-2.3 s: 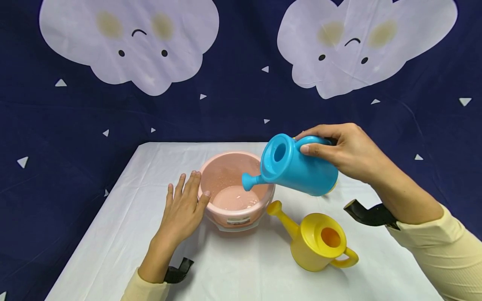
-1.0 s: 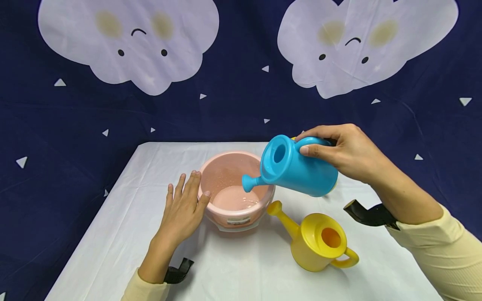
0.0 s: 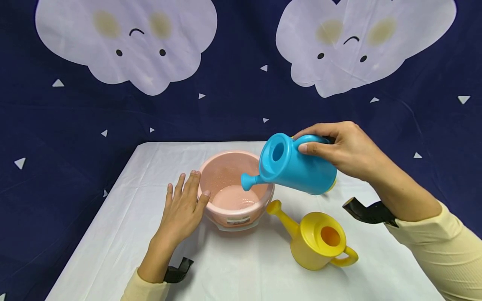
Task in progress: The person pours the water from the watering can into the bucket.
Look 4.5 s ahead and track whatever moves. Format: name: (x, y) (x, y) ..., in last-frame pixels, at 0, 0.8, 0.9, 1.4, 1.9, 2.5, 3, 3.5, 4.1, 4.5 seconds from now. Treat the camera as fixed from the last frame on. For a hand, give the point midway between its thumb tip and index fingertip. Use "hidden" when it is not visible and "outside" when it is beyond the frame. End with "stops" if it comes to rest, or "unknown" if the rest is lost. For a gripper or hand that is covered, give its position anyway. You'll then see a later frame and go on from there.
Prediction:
blue watering can: (297, 165) (304, 165) (306, 165) (311, 165) (315, 166) (321, 168) (325, 171) (331, 173) (336, 177) (337, 184)
right hand: (297, 143) (307, 143) (310, 143) (324, 144) (333, 145) (344, 149) (353, 153) (360, 159) (367, 164) (369, 174)

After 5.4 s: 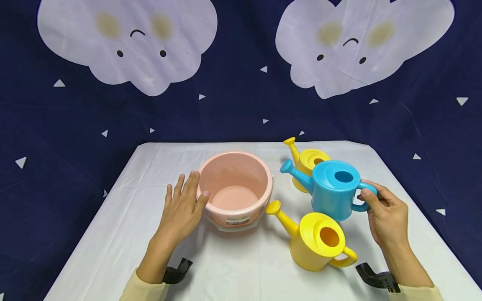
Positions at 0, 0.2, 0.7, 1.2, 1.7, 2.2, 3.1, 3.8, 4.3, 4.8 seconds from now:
blue watering can: (334, 191) (333, 192) (329, 197) (325, 200) (322, 202) (323, 205) (317, 204) stops
right hand: (363, 186) (362, 188) (356, 195) (351, 200) (348, 203) (347, 208) (340, 211) (343, 209) (347, 202) (347, 193)

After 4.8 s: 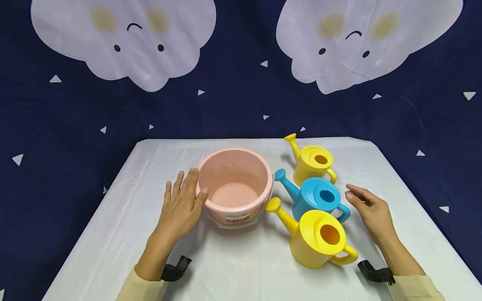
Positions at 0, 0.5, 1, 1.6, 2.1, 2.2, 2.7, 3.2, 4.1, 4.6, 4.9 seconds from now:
right hand: (348, 191) (347, 180) (341, 176) (335, 174) (333, 171) (332, 171) (331, 172) (330, 174) (336, 172) (339, 173) (339, 173)

